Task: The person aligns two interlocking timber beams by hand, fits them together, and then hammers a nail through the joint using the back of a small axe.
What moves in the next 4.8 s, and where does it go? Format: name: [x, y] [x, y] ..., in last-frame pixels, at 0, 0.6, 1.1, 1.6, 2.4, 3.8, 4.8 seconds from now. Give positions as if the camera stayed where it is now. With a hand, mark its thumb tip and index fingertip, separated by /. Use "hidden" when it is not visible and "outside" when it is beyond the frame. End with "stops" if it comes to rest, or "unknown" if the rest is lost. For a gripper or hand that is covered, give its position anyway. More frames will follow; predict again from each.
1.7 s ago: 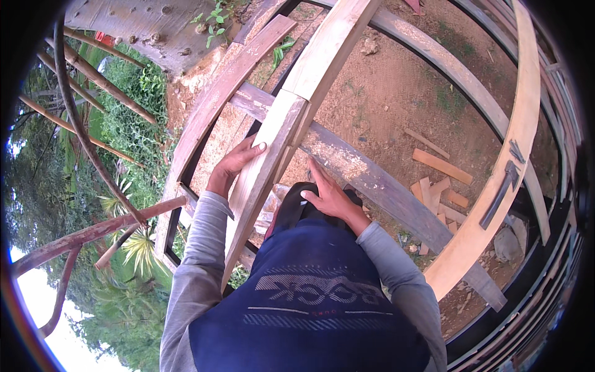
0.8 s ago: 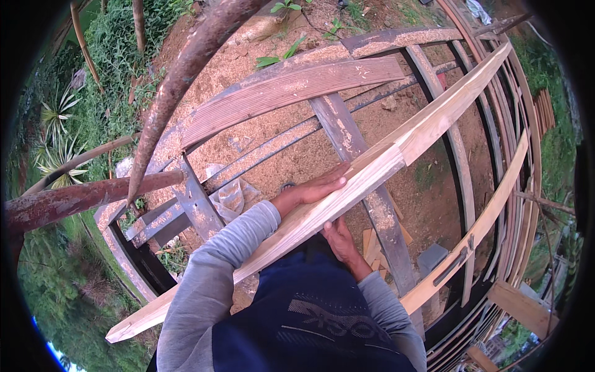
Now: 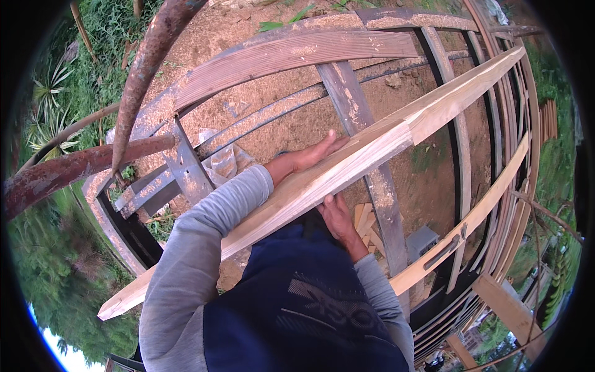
steel nail: hidden hidden hidden hidden [481, 230] [397, 150] [392, 154]
left hand: [333, 129]/[350, 140] [344, 132]/[347, 132] [430, 150]/[420, 130] [456, 207]/[448, 188] [463, 216]/[458, 203] [415, 156]/[409, 156] [405, 164]/[402, 161]
right hand: [328, 194]/[331, 176] [351, 199]/[355, 183] [454, 243]/[455, 241] [473, 235]/[474, 232] [484, 233]/[483, 231] [447, 251]/[450, 251] [441, 244]/[453, 235]

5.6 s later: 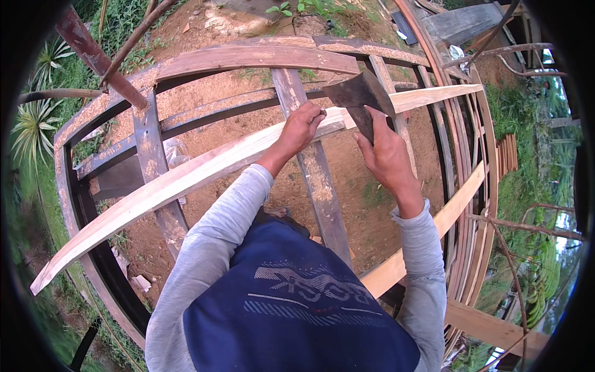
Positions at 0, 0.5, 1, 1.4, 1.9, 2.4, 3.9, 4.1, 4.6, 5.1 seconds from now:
small axe with dark handle: [363, 110] [372, 99] [391, 87] [364, 114] [401, 148] [340, 120] [503, 132] [355, 132] [451, 180] [508, 256]
left hand: [322, 117]/[322, 114] [321, 118]/[321, 115] [321, 117]/[322, 114] [324, 125]/[324, 112] [299, 152]/[289, 130] [291, 149]/[284, 130] [287, 146]/[282, 127] [292, 148]/[287, 128] [289, 147]/[284, 128] [286, 147]/[281, 127]
right hand: [358, 134]/[367, 108] [360, 121]/[373, 97] [368, 104]/[385, 85] [364, 139]/[372, 123] [393, 162]/[403, 147] [343, 145]/[347, 119] [439, 137]/[459, 89] [342, 157]/[358, 147] [368, 170]/[393, 136] [433, 219]/[459, 145]

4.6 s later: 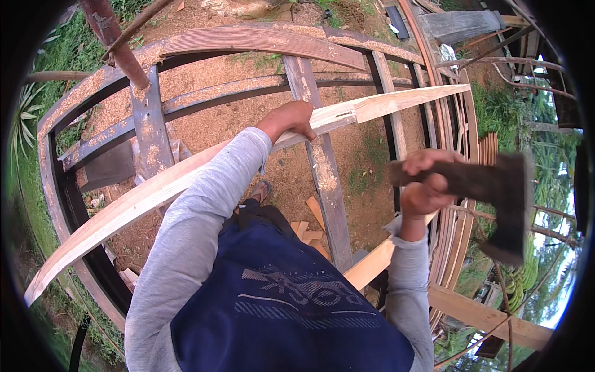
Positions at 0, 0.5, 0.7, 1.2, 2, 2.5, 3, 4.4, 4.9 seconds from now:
small axe with dark handle: [474, 184] [514, 236] [362, 139] [355, 138] [377, 153] [359, 134] [419, 157] [408, 143] [380, 148]
right hand: [421, 173]/[436, 147] [479, 213]/[491, 165] [355, 155]/[359, 154] [353, 161]/[359, 159] [367, 163]/[363, 167] [360, 152]/[364, 153] [387, 174]/[394, 157] [382, 160]/[379, 155] [370, 158]/[365, 158]

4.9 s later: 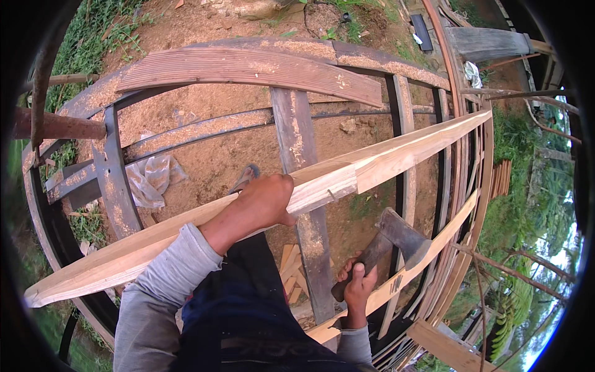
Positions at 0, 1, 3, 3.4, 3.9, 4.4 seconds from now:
small axe with dark handle: [379, 247] hidden [368, 255] [349, 255] [341, 256] [340, 300]
left hand: [287, 220]/[281, 194] [286, 233]/[281, 205] [288, 226]/[280, 199] [288, 234]/[282, 203] stops
right hand: [361, 264]/[358, 253] outside [342, 274]/[342, 261] [332, 279]/[340, 269] [320, 275]/[327, 274] [332, 325]/[344, 306]

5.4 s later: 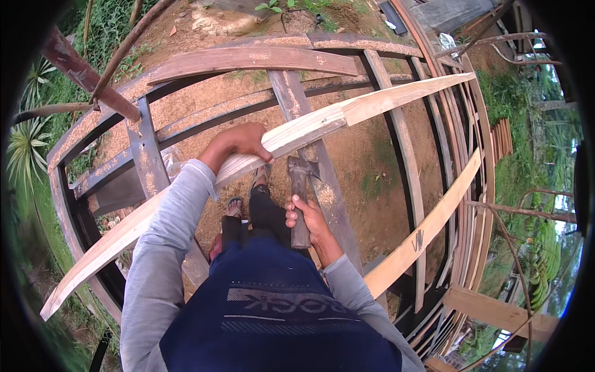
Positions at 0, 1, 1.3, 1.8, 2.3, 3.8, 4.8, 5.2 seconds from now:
small axe with dark handle: [300, 191] [333, 144] [537, 260] [527, 169] [475, 119] [344, 156] [452, 208] [360, 173]
left hand: [268, 161]/[264, 145] [268, 163]/[264, 149] [267, 164]/[259, 150] [266, 168]/[258, 153] [265, 172]/[258, 156] [274, 172]/[266, 156] [269, 168]/[262, 153] [272, 168]/[268, 148]
right hand: [295, 192]/[291, 198] [332, 169]/[342, 161] [494, 215]/[526, 172] [465, 157]/[466, 124] [418, 162]/[420, 140] [336, 193]/[345, 191] [382, 192]/[388, 188] [340, 209]/[342, 210]

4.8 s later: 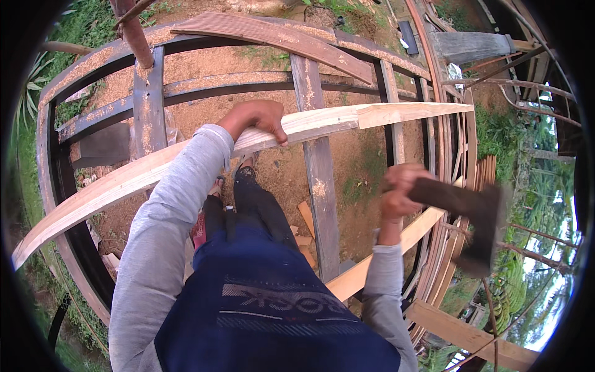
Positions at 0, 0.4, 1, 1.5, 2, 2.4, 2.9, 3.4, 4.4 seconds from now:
small axe with dark handle: [457, 205] [366, 167] [353, 209] [338, 173] [328, 175] [328, 171] [329, 161] [324, 174] [322, 174]
left hand: [279, 144]/[272, 129] [282, 145]/[278, 125] [327, 140]/[303, 117] [326, 139]/[302, 117] [301, 92]/[286, 112] [283, 104]/[273, 115] [295, 95]/[280, 115] [286, 95]/[283, 135] [284, 110]/[278, 133]
right hand: [397, 182]/[402, 180] [342, 198]/[343, 200] [353, 231]/[347, 223] [338, 196]/[331, 185] [330, 194]/[329, 191] [328, 189]/[330, 189] [331, 179]/[332, 182] [321, 190]/[329, 191] [318, 187]/[326, 188]

